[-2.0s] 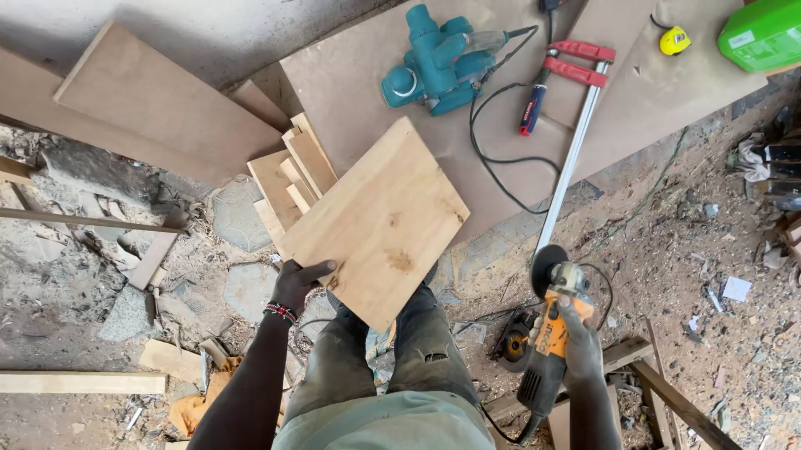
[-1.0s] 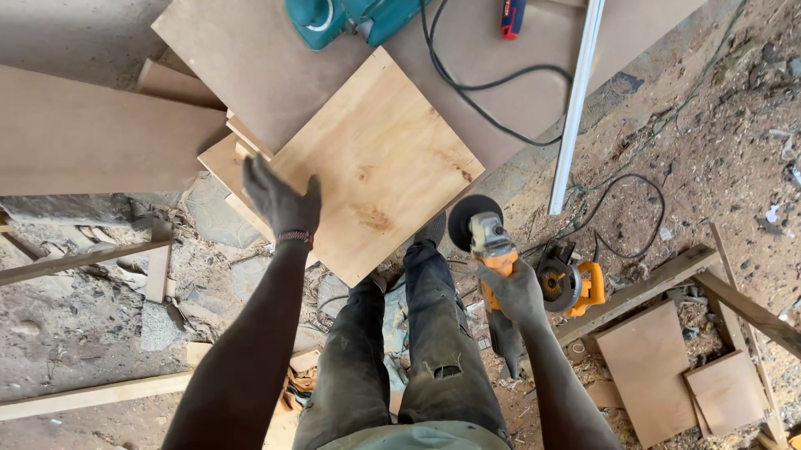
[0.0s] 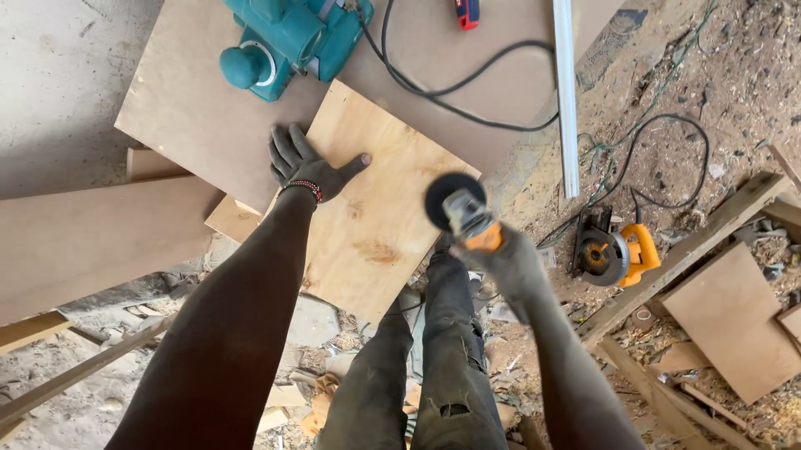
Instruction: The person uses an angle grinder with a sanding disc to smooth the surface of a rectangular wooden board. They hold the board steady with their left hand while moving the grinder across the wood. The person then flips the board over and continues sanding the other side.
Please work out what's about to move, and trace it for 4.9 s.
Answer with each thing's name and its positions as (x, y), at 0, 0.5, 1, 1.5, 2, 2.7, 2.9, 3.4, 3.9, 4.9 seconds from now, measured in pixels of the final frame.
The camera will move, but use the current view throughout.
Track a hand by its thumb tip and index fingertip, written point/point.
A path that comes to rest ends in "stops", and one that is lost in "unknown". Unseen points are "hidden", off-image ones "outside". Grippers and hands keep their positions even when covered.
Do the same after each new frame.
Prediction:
orange angle grinder with sanding disc: (482, 235) (439, 293) (484, 246) (383, 379) (471, 267) (387, 363) (404, 320) (466, 223) (380, 352) (392, 341)
right hand: (439, 250)/(465, 243) (415, 321)/(439, 288) (455, 266)/(475, 248) (365, 400)/(387, 373) (439, 284)/(461, 267) (367, 387)/(392, 359) (386, 347)/(410, 314) (436, 239)/(451, 229) (360, 374)/(382, 343) (372, 363)/(393, 322)

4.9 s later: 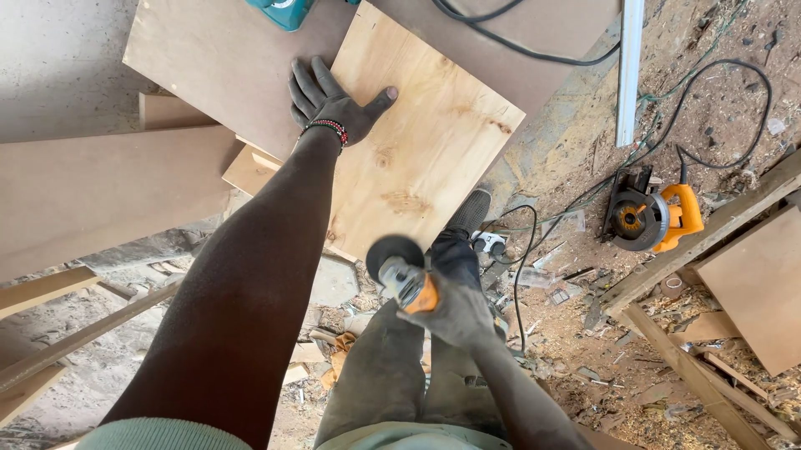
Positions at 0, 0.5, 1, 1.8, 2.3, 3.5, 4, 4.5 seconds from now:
orange angle grinder with sanding disc: (421, 294) (459, 252) (415, 306) (455, 266) (419, 322) (508, 186) (414, 306) (494, 207)
right hand: (400, 316)/(421, 275) (431, 269)/(456, 260) (397, 328)/(417, 292) (429, 282)/(453, 254) (403, 344)/(424, 312) (475, 202)/(497, 197) (396, 330)/(415, 289) (461, 226)/(486, 205)

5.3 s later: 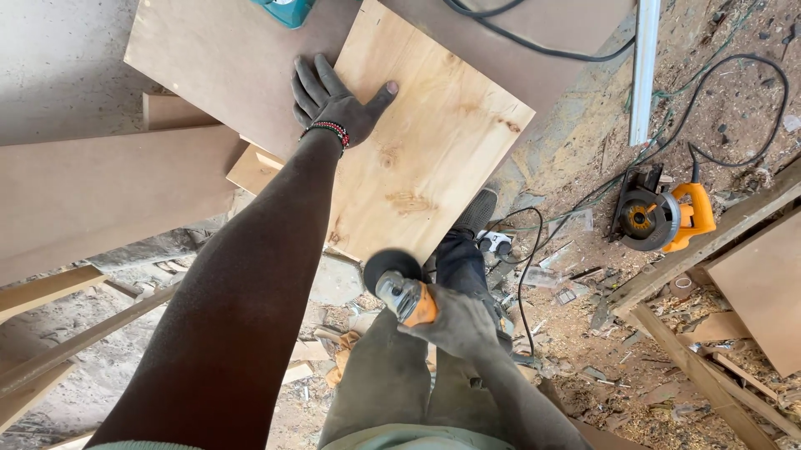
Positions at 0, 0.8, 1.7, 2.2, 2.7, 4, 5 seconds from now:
orange angle grinder with sanding disc: (419, 306) (441, 223) (500, 153) (408, 288) (505, 150) (422, 256) (403, 245)
left hand: (395, 83)/(317, 57) (366, 81)/(317, 57) (369, 82)/(318, 56) (371, 80)/(321, 54) (367, 78)/(319, 56) (368, 78)/(319, 57) (363, 69)/(321, 58)
right hand: (398, 328)/(418, 288) (408, 244)/(436, 209) (466, 171)/(487, 172) (387, 312)/(415, 279) (469, 171)/(487, 159) (401, 285)/(423, 256) (383, 275)/(402, 243)

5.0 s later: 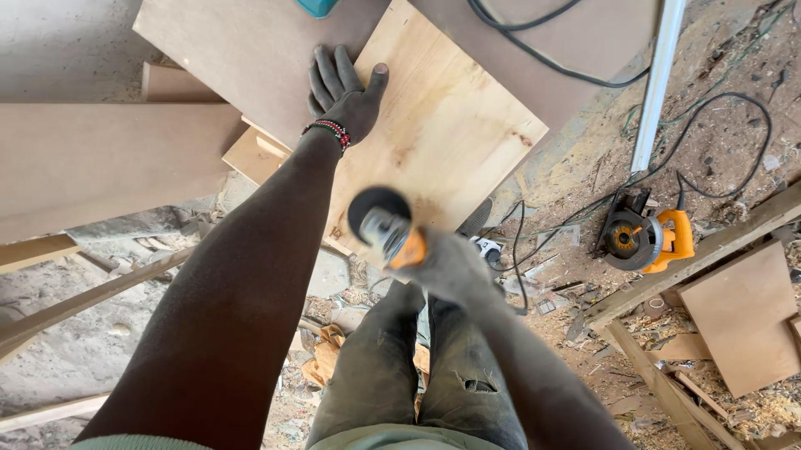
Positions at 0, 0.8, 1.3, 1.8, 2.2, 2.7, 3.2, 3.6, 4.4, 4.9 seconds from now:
orange angle grinder with sanding disc: (405, 247) (511, 127) (448, 204) (471, 173) (488, 154) (384, 303) (409, 291) (401, 258) (559, 177) (448, 289)
right hand: (384, 276)/(404, 244) (477, 147)/(498, 151) (423, 231)/(446, 207) (436, 201)/(451, 182) (452, 184)/(464, 147) (364, 327)/(386, 297) (399, 319)/(416, 283) (390, 285)/(409, 254) (525, 194)/(543, 188) (426, 311)/(443, 273)

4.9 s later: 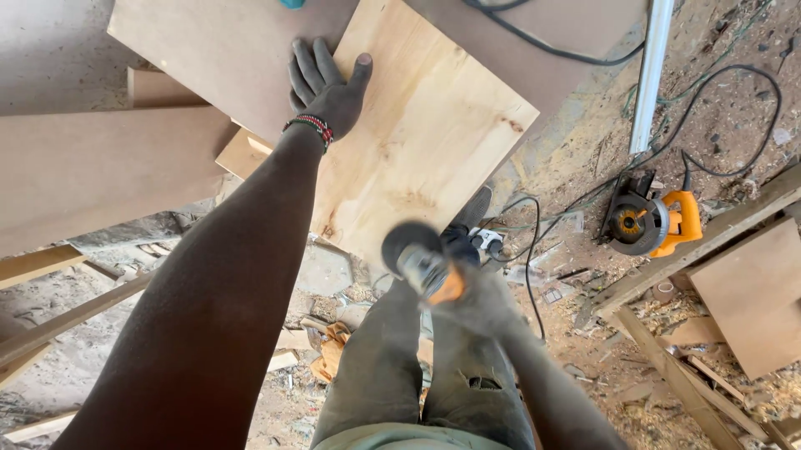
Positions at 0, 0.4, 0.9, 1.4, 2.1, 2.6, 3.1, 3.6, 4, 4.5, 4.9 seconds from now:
orange angle grinder with sanding disc: (443, 284) (488, 239) (472, 217) (436, 236) (393, 289) (473, 157) (412, 216) (431, 262) (488, 175) (423, 300) (597, 317)
left hand: (365, 56)/(317, 40) (362, 57)/(315, 41) (362, 56)/(315, 40) (364, 57)/(316, 41) (367, 58)/(318, 43) (366, 56)/(320, 42) (364, 50)/(320, 39) (365, 52)/(320, 40) (356, 46)/(320, 34) (346, 45)/(315, 28) (347, 199)/(295, 229)
right hand: (421, 307)/(438, 268) (457, 261)/(487, 221) (438, 241)/(474, 192) (412, 265)/(441, 235) (379, 315)/(397, 284) (443, 186)/(456, 161) (390, 246)/(420, 216) (408, 292)/(434, 258) (456, 196)/(472, 190) (411, 329)/(430, 299) (558, 326)/(581, 316)

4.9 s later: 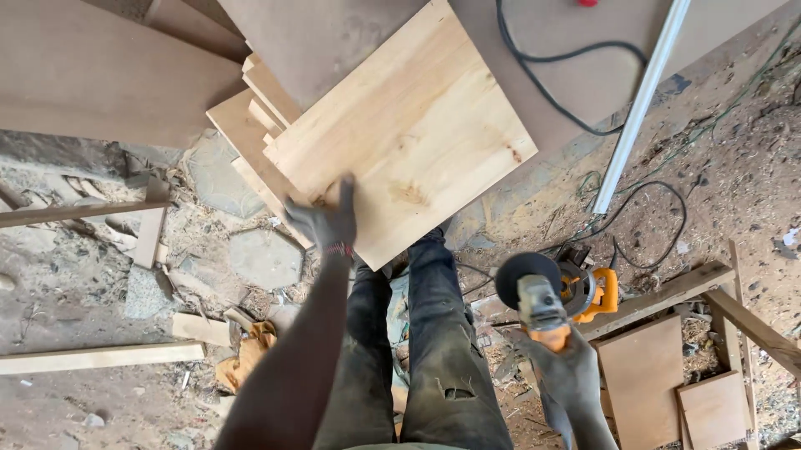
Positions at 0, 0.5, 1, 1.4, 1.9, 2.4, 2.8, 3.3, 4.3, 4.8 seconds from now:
light rectangular wooden board: (403, 141) (369, 183) (372, 194) (405, 168) (413, 158) (413, 158) (419, 152) (420, 152) (413, 158) (407, 129)
orange angle grinder with sanding disc: (549, 335) (563, 336) (566, 347) (561, 342) (551, 299) (527, 161) (450, 214) (501, 165) (514, 284) (523, 296)
left hand: (352, 176)/(284, 194) (313, 227)/(307, 245) (354, 139)/(309, 121) (423, 86)/(425, 37) (400, 90)/(359, 46) (387, 67)/(370, 29) (386, 50)/(356, 10) (389, 51)/(359, 11) (332, 141)/(314, 187) (345, 71)/(273, 52)
right hand: (516, 336)/(534, 334) (538, 324)/(544, 320) (537, 346)/(543, 345) (533, 341)/(537, 334) (522, 302)/(526, 304) (501, 174)/(515, 178) (429, 234)/(458, 213) (473, 180)/(499, 167) (480, 296)/(505, 284) (489, 301)/(506, 290)

